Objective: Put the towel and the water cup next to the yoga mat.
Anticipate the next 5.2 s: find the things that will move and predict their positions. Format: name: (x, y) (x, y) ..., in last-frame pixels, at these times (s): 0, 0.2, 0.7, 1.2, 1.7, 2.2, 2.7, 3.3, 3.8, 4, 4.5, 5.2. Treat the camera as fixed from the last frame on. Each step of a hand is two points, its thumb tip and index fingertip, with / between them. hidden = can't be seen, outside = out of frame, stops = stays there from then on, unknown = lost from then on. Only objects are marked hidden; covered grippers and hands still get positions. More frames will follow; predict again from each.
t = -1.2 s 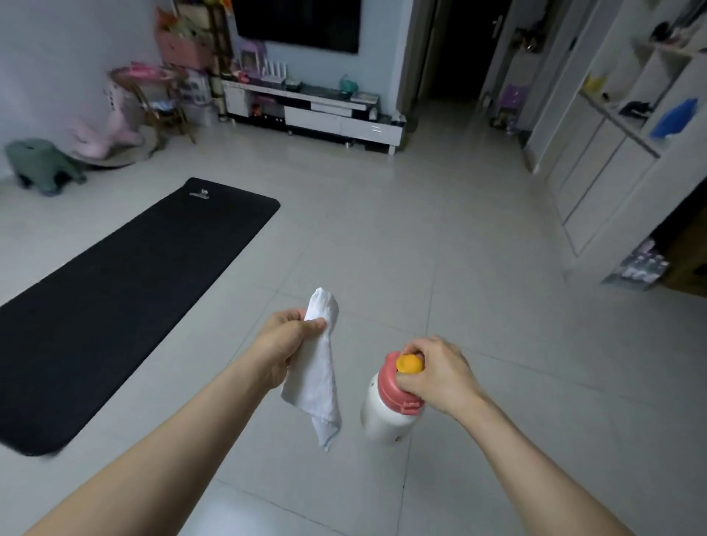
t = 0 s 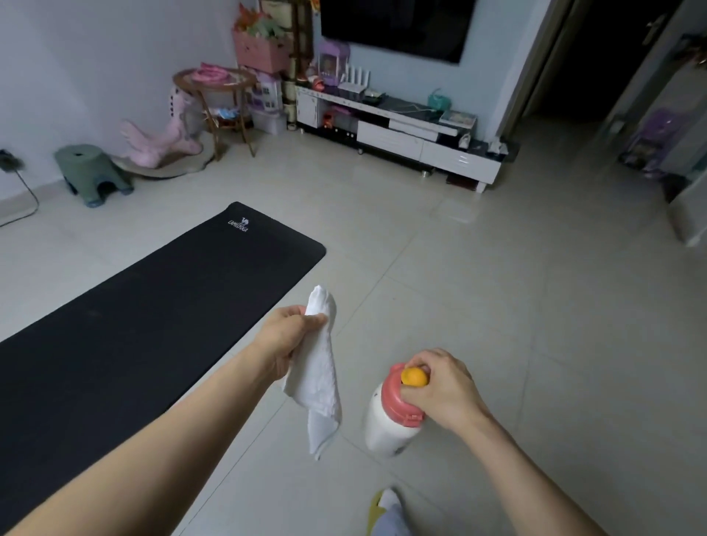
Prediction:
white towel: (316, 371) (338, 307) (339, 227) (321, 188) (325, 210) (325, 243) (318, 243) (303, 249) (313, 258) (313, 254) (314, 249) (318, 267)
white water bottle with pink and yellow lid: (395, 411) (417, 323) (393, 219) (364, 170) (351, 199) (344, 238) stops
left hand: (326, 316)/(322, 322) (339, 270)/(338, 275) (334, 202)/(334, 204) (317, 177)/(318, 178) (323, 204)/(322, 207) (321, 238)/(322, 237) (314, 232)/(316, 233) (304, 229)/(307, 229) (293, 252)/(293, 243) (305, 244)/(310, 247) (310, 242)/(306, 236) (315, 266)/(314, 267)
right hand: (404, 390)/(404, 375) (414, 324)/(412, 313) (396, 232)/(394, 225) (370, 187)/(368, 182) (356, 212)/(354, 208) (348, 242)/(346, 239) (340, 241)/(337, 237) (310, 273)/(306, 280) (320, 248)/(318, 245) (312, 250)/(311, 248) (321, 250)/(315, 261) (326, 267)/(317, 266)

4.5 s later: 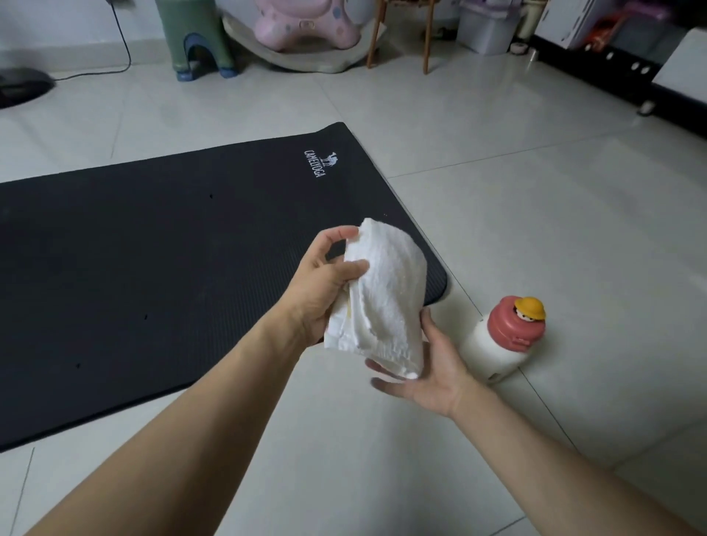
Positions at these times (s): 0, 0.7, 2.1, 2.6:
white towel: (382, 298) (373, 358) (425, 372) (430, 367)
white water bottle with pink and yellow lid: (504, 339) (504, 339) (489, 320) (480, 317)
left hand: (368, 268)/(365, 238) (368, 346)/(367, 342) (430, 394)/(390, 335) (441, 370)/(388, 325)
right hand: (411, 305)/(374, 331) (394, 381)/(364, 356) (468, 325)/(502, 297) (460, 325)/(504, 296)

